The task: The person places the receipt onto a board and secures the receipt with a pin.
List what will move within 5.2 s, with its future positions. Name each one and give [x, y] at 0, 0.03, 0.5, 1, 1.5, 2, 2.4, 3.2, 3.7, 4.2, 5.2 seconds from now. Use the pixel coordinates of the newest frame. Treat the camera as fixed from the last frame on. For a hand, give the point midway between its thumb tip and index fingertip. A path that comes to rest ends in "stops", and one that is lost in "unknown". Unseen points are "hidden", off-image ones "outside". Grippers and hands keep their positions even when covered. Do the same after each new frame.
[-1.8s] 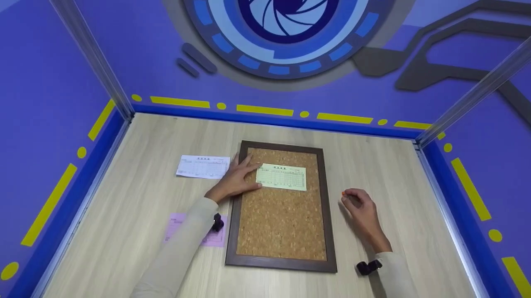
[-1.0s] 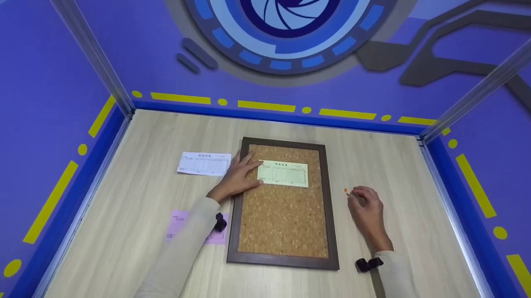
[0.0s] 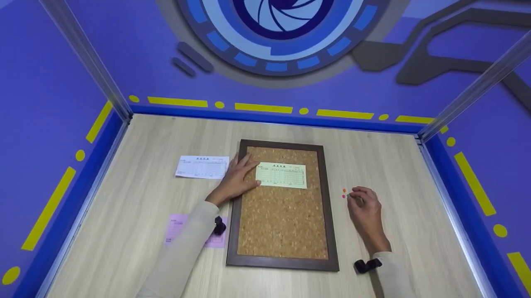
green push pin: [349, 195] [349, 195] [348, 196] [349, 195] [350, 194] [351, 193] [351, 189] [343, 182] [337, 178] [332, 177] [321, 175]
right hand: [352, 200] [352, 200] [350, 200] [351, 200] [352, 199] [354, 197] [353, 194] [346, 187] [339, 183] [334, 183] [324, 179]

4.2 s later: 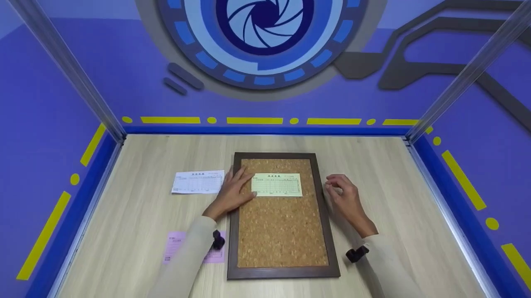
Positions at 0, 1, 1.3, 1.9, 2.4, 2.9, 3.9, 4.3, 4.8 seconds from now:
green push pin: [326, 183] [315, 181] [311, 180] [305, 178] [299, 177] [293, 176] [282, 175] [280, 174] [277, 174]
right hand: [328, 188] [318, 186] [315, 184] [308, 182] [302, 181] [295, 180] [285, 179] stops

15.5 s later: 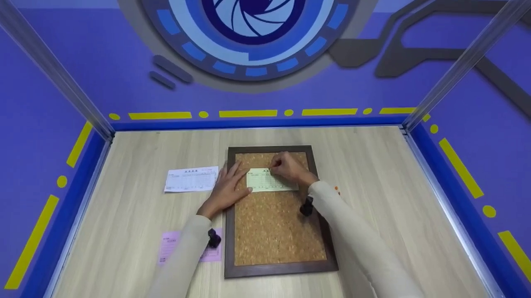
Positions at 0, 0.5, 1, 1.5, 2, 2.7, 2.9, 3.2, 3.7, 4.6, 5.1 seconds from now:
right hand: [275, 174] [274, 174] [274, 173] [274, 172] [274, 172] [274, 172] [275, 172] [276, 171] [282, 170] [298, 176] [308, 180]

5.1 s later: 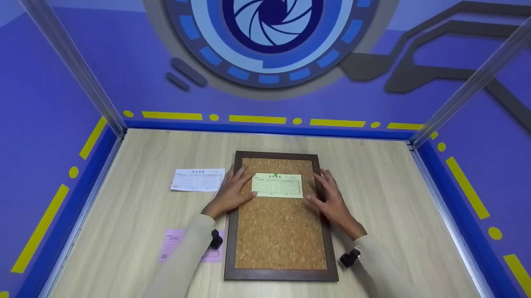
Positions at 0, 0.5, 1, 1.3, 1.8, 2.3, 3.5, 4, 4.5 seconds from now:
right hand: [312, 189] [316, 196] [322, 198] stops

